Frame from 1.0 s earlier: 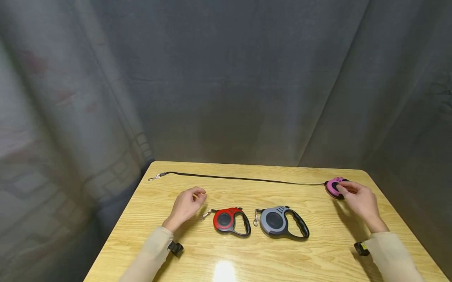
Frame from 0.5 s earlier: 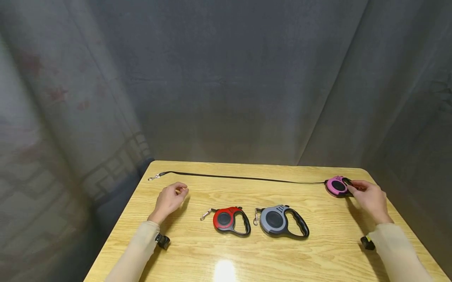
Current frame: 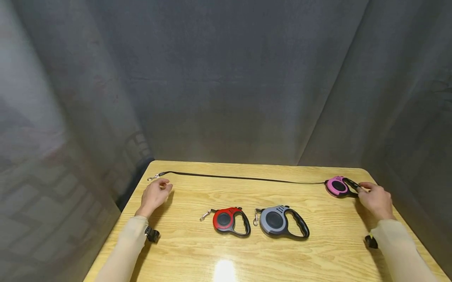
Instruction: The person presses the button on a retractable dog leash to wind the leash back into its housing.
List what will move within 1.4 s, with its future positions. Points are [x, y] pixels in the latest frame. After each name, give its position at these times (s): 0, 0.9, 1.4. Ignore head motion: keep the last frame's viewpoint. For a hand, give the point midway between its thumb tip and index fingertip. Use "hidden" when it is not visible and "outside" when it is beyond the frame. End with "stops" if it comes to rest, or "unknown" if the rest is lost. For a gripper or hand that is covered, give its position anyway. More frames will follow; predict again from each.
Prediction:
pink retractable dog leash: [340, 186] [340, 190] [343, 196]
left hand: [171, 184] [160, 177] [162, 178]

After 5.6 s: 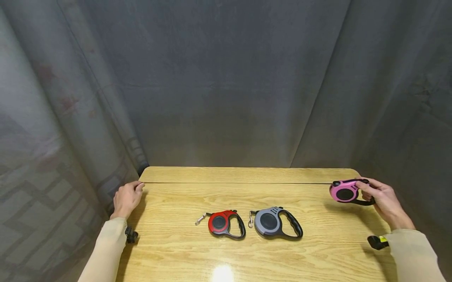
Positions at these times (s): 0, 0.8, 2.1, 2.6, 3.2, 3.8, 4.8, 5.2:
pink retractable dog leash: [347, 191] [346, 194] [334, 193] [330, 193] [328, 194] [326, 195] [319, 193] [316, 194]
left hand: [143, 185] [144, 186] [153, 184] [158, 184] [162, 184] [163, 185] [168, 186] [170, 185]
right hand: [364, 185] [365, 188] [351, 188] [347, 187] [344, 188] [342, 188] [335, 186] [331, 185]

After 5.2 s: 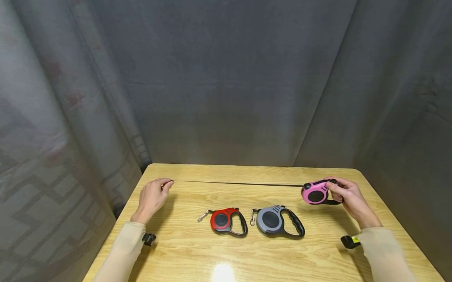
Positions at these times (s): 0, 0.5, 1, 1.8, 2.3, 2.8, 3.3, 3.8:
pink retractable dog leash: [318, 193] [311, 193] [308, 192] [301, 192] [298, 192] [293, 193] [286, 193] [278, 193]
left hand: [173, 183] [178, 182] [182, 184] [188, 186] [191, 187] [198, 188] [206, 189] [218, 188]
right hand: [332, 185] [325, 184] [321, 184] [313, 183] [311, 182] [305, 183] [299, 184] [290, 183]

